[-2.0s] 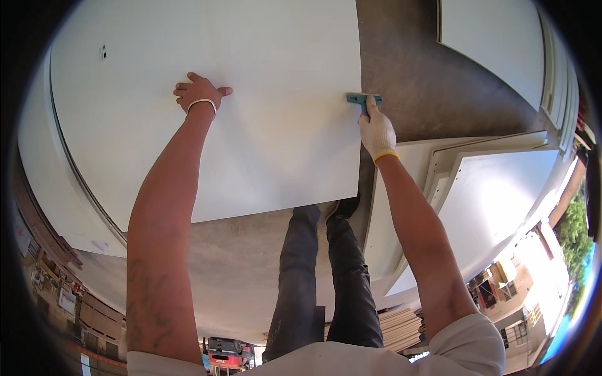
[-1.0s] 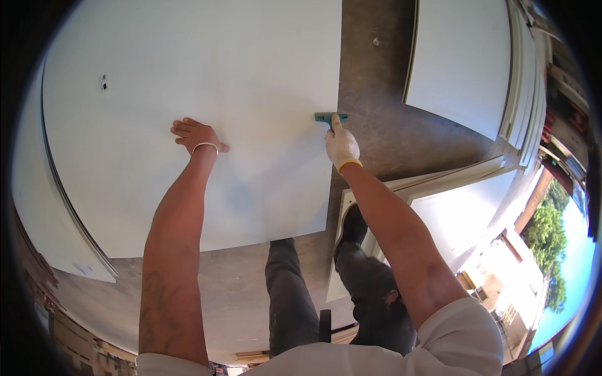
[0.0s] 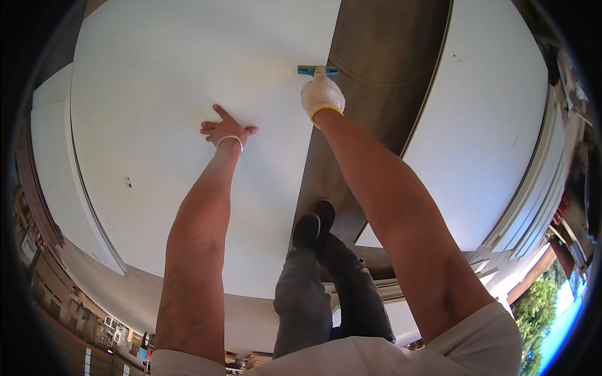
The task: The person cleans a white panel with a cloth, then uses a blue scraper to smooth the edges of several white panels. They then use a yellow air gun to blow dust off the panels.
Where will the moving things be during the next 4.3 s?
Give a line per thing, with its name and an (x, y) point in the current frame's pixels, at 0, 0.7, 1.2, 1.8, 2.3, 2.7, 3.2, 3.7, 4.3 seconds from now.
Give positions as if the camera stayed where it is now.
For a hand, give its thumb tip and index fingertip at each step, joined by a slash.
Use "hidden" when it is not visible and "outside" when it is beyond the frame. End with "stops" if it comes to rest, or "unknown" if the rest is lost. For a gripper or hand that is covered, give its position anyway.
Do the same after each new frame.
teal hand scraper: (316, 71) outside outside outside outside outside outside outside outside
left hand: (255, 130)/(213, 106) (255, 154)/(214, 133) (238, 43)/(196, 48) (239, 19)/(188, 40) (237, 21)/(188, 43) (239, 21)/(188, 44) (239, 22)/(188, 43) (241, 19)/(190, 41) (249, 17)/(196, 37)
right hand: (313, 78)/(321, 77) outside outside outside outside outside outside outside outside

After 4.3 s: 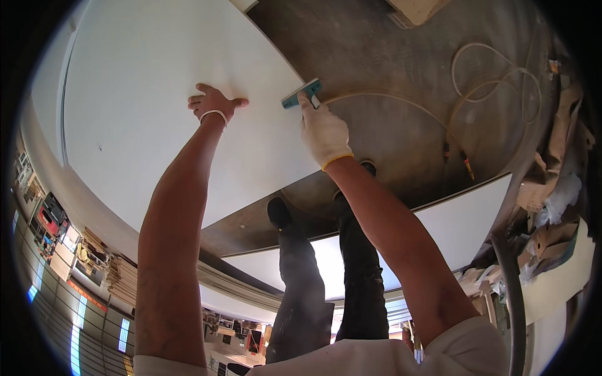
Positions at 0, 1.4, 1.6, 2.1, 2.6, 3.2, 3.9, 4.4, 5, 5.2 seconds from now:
teal hand scraper: (301, 95) (249, 19) outside outside outside hidden hidden hidden hidden hidden
left hand: (244, 102)/(195, 86) (269, 120)/(226, 104) (270, 122)/(230, 107) (277, 125)/(238, 112) (210, 89)/(200, 91) (131, 32)/(114, 64) (134, 38)/(116, 68) stops
right hand: (306, 121)/(306, 98) (254, 38)/(254, 18) outside outside outside unknown

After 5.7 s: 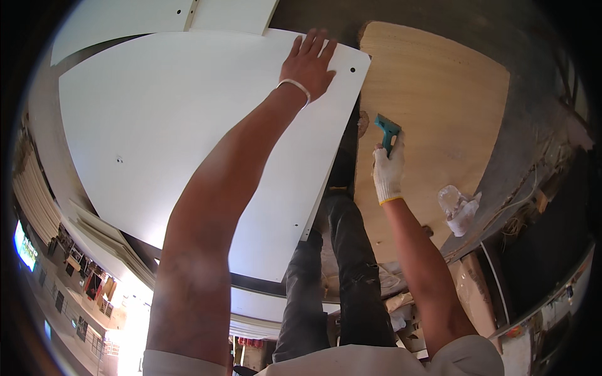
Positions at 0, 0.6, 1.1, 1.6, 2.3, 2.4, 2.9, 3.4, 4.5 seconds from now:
teal hand scraper: (388, 131) (398, 142) (368, 129) (375, 124) (310, 84) (293, 78) (222, 65) (167, 57) (333, 57)
large white panel with drilled holes: (198, 141) (195, 144) (216, 149) stops
left hand: (329, 72)/(328, 45) (355, 101)/(346, 82) (202, 120)/(179, 113) (170, 117)/(153, 122) (147, 121)/(138, 129) (151, 122)/(140, 130) (165, 124)/(148, 132) (169, 124)/(153, 132) (158, 124)/(143, 132)
right hand: (380, 148)/(398, 130) (393, 163)/(405, 137) (380, 151)/(377, 128) (388, 145)/(377, 122) (328, 99)/(312, 80) (310, 94)/(294, 76) (232, 74)/(223, 60) (173, 62)/(171, 51) (339, 71)/(337, 50)

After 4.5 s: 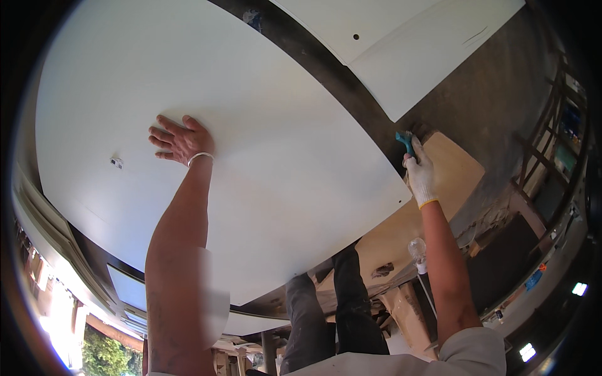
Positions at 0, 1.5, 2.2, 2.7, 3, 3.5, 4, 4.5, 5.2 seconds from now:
teal hand scraper: (405, 141) (391, 183) (225, 11) (352, 135) (398, 204) (399, 186) (437, 181) (384, 239) (391, 237)
left hand: (185, 117)/(156, 118) (185, 118)/(156, 119) (191, 122)/(161, 122) (188, 121)/(160, 122) (183, 117)/(154, 118) (165, 106)/(150, 111) (179, 139)/(168, 118) (246, 248)/(230, 241) (250, 251)/(232, 246)
right hand: (408, 156)/(409, 136) (393, 197)/(394, 178) (224, 19)/(230, 0) (351, 157)/(361, 132) (391, 216)/(404, 199) (394, 200)/(405, 189) (422, 195)/(431, 186) (375, 248)/(387, 241) (357, 268)/(356, 266)

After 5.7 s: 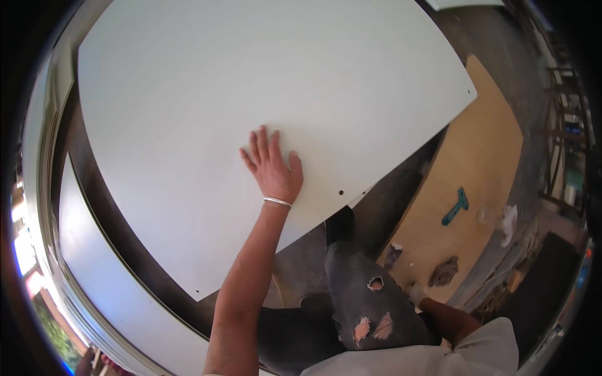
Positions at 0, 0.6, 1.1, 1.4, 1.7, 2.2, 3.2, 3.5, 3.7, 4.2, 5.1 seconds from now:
yellow air gun with hose: hidden (271, 355) (271, 355) (270, 352) (285, 366) hidden (247, 289) (237, 296) (258, 325) (253, 338) (211, 162)
left hand: (291, 155)/(276, 132) (238, 351)/(233, 347) (296, 326)/(295, 331) (282, 327)/(282, 324) (290, 350)/(288, 351) outside (293, 305)/(285, 291) (280, 300)/(265, 282) (218, 296)/(208, 287) (221, 280)/(213, 270) (263, 301)/(285, 279)
right hand: (406, 284)/(405, 287) (417, 238)/(417, 240) (407, 219)/(410, 220) (406, 208)/(408, 210) (408, 220)/(399, 221) outside (228, 150)/(231, 152) (243, 259)/(243, 252) (262, 298)/(264, 288) (261, 319)/(264, 311) (195, 131)/(209, 125)

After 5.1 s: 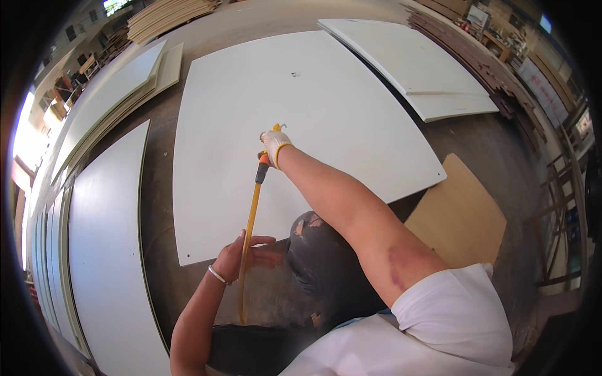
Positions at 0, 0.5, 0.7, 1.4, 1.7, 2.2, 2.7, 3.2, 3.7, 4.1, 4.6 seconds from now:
yellow air gun with hose: (273, 138) (406, 186) (427, 175) (436, 172) (386, 192) (308, 218) (309, 217) (342, 194) (425, 170) (355, 157) (312, 130)
left hand: (249, 235)/(270, 240) (240, 245)/(233, 243) (248, 245)/(241, 242) (237, 244)/(233, 242) (199, 237)/(198, 237) (149, 245)/(150, 247) (151, 241)/(152, 244) (168, 240)/(166, 241) (214, 249)/(213, 242) (197, 253)/(200, 245) (200, 279)/(198, 272)
right hand: (264, 137)/(269, 143) (395, 179)/(391, 184) (413, 173)/(410, 177) (422, 168)/(420, 172) (378, 182)/(372, 191) (303, 207)/(297, 221) (303, 208)/(298, 222) (341, 184)/(331, 196) (423, 163)/(420, 169) (359, 143)/(353, 149) (318, 115)/(315, 120)

